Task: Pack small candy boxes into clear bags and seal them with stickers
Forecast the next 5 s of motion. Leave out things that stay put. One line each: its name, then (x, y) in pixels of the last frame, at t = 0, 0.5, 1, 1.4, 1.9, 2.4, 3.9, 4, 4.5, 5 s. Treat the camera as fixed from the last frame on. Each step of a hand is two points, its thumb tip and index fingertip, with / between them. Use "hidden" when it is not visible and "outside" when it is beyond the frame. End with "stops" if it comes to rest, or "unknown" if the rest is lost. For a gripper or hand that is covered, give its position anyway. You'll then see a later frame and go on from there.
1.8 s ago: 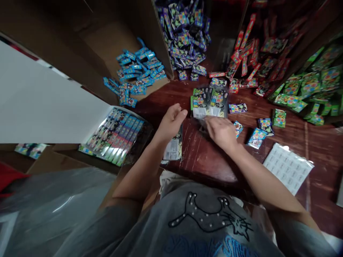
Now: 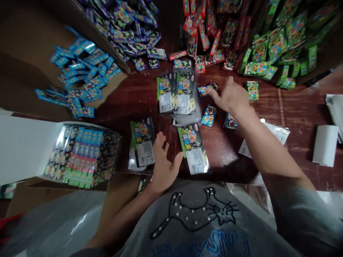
clear bag with green-black printed card: (193, 148) (188, 153) (194, 161) (184, 162) (182, 165) (185, 164) (191, 161) (192, 161) (194, 159) (190, 156)
blue candy box: (209, 116) (209, 116) (205, 115) (208, 135) (208, 155) (207, 159) hidden hidden hidden hidden
purple candy box: (207, 89) (201, 97) (215, 116) (219, 136) (217, 155) (218, 159) (219, 155) (217, 158) (218, 157) hidden
left hand: (181, 151)/(161, 131) (189, 158)/(207, 157) (200, 175)/(197, 146) (192, 172)/(184, 147) (191, 174)/(184, 150) (191, 175)/(189, 151) (196, 173)/(197, 148) (196, 174)/(198, 148) (198, 169)/(203, 145) (205, 82)/(203, 66)
right hand: (202, 89)/(221, 84) (199, 102)/(206, 81) (202, 127)/(209, 99) (207, 150)/(204, 124) (208, 167)/(207, 147) (223, 179)/(211, 143) (220, 168)/(217, 145) (218, 170)/(212, 148) (216, 170)/(209, 147) (253, 106)/(249, 84)

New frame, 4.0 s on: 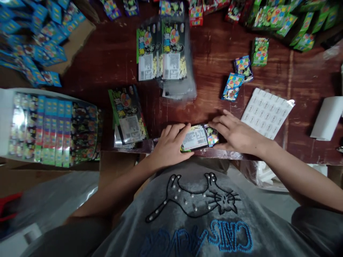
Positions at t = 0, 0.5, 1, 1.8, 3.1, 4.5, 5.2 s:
clear bag with green-black printed card: (185, 139) (188, 137) (183, 134) (183, 134) (188, 131) (186, 133) (188, 134)
green candy box: (260, 51) (260, 51) (255, 55) (270, 143) (259, 142) (232, 138) (223, 135)
red candy box: hidden hidden hidden (234, 92) (238, 139) (220, 135) (213, 134)
left hand: (190, 152)/(192, 125) (191, 147)/(197, 122) (200, 42)/(199, 17) (220, 87)/(222, 84) (202, 149)/(204, 112) (191, 146)/(198, 122) (193, 147)/(200, 123)
right hand: (213, 147)/(207, 125) (211, 148)/(203, 123) (256, 77)/(255, 47) (273, 124)/(270, 131) (256, 158)/(270, 128) (217, 149)/(229, 117) (224, 146)/(218, 127)

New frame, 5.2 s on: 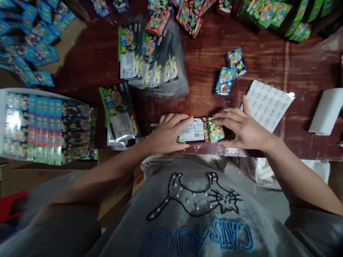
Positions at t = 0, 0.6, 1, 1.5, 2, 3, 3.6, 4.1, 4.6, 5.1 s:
clear bag with green-black printed card: (182, 131) (181, 130) (183, 130) (197, 131) (197, 125) (232, 117) (247, 133) (243, 135) (230, 131) (216, 135)
green candy box: (216, 130) (209, 126) (209, 126) (211, 105) hidden hidden hidden hidden hidden hidden
left hand: (187, 144)/(194, 119) (187, 144)/(192, 117) (189, 143)/(192, 118) (198, 116)/(198, 99) (195, 102)/(195, 104) (222, 108)/(217, 107) (252, 121)/(247, 120) (249, 121)/(248, 120) (224, 119)/(225, 115) (221, 120)/(222, 116)
right hand: (217, 142)/(211, 122) (209, 140)/(202, 120) (209, 142)/(201, 120) (216, 114)/(215, 105) (213, 115)/(216, 108) (237, 110)/(233, 116) (281, 92)/(276, 91) (314, 104)/(316, 96) (246, 116)/(247, 94) (228, 119)/(229, 121)

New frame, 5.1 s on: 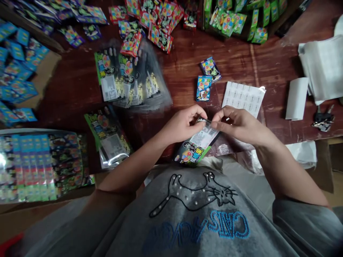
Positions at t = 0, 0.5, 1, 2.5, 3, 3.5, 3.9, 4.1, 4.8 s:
white sticker sheet: (243, 101) (243, 101) (236, 108) (237, 98) stops
clear bag with green-black printed card: (198, 143) (200, 141) (196, 133) (181, 149) (173, 149) (159, 157) (156, 161) (152, 163) (130, 160)
left hand: (206, 125)/(206, 121) (205, 127)/(202, 121) (196, 118)/(200, 109) (182, 138)/(177, 122) (174, 135)/(174, 126) (162, 133)/(163, 133) (158, 140)/(160, 136) (160, 143)/(159, 138) (137, 151)/(125, 137)
right hand: (209, 125)/(213, 125) (212, 125)/(208, 122) (260, 91)/(259, 90) (195, 134)/(208, 104) (189, 135)/(204, 105) (175, 134)/(181, 101) (172, 136)/(174, 104) (171, 143)/(167, 128) (146, 130)/(144, 125)

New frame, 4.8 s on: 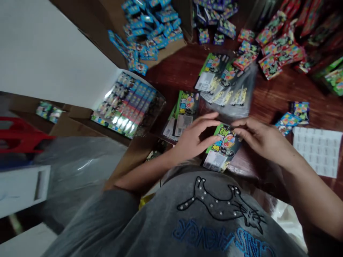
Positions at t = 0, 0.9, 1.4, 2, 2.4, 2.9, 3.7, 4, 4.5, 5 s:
clear bag with green-black printed card: (222, 147) (169, 111) stops
clear bag with green-black printed card: (210, 72) (210, 72) (223, 131) (227, 144) (229, 140) (228, 141) (231, 132) (236, 134) (241, 136) (241, 136)
blue candy box: (287, 124) (287, 124) (287, 124) (287, 124) (287, 124) (287, 124) (287, 124) (287, 124) (288, 127) (285, 144)
red candy box: (244, 61) (244, 61) (244, 61) (244, 61) (244, 61) (244, 61) (244, 61) (244, 61) (264, 68) (260, 127)
left hand: (217, 141)/(215, 126) (188, 151)/(166, 121) (249, 124)/(240, 119) (251, 141)/(243, 142) (248, 138)/(241, 139) (243, 134)/(235, 138) (234, 129)/(229, 127) (240, 90)/(237, 66) (256, 79)/(270, 62) (251, 134)/(281, 118)
right hand: (235, 130)/(230, 124) (209, 103)/(207, 102) (245, 159)/(248, 133) (255, 132)/(256, 131) (253, 129)/(253, 118) (246, 129)/(249, 126) (238, 131)/(236, 137) (252, 128)/(259, 125) (278, 136)/(293, 113) (302, 133)/(287, 142)

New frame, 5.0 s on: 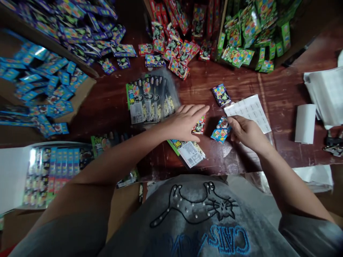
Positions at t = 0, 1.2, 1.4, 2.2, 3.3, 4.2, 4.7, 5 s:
clear bag with green-black printed card: (186, 148) (186, 148) (186, 148) (186, 148) (186, 148) (180, 158) (173, 159) (172, 162)
blue candy box: (221, 131) (210, 135) (210, 135) (210, 135) (210, 135) (210, 135) (197, 140) (193, 153)
purple candy box: (221, 95) (221, 95) (223, 99) (227, 110) (212, 131) (209, 141) stops
red candy box: (199, 125) (226, 136) (225, 145) (227, 139) stops
green candy box: hidden hidden hidden (274, 69) (256, 140) (237, 133) stops
left hand: (197, 134)/(210, 109) (216, 112)/(211, 107) (218, 104)/(233, 80) (220, 113)/(229, 93) (215, 140)/(217, 116) (173, 166)/(191, 157) (175, 170)/(168, 147) (173, 172)/(169, 149)
right hand: (225, 118)/(225, 126) (222, 146)/(222, 118) (224, 155)/(219, 129) (271, 69)/(271, 66) (251, 152)/(252, 136) (212, 158)/(197, 131) (200, 152)/(194, 130) (200, 164)/(191, 145)

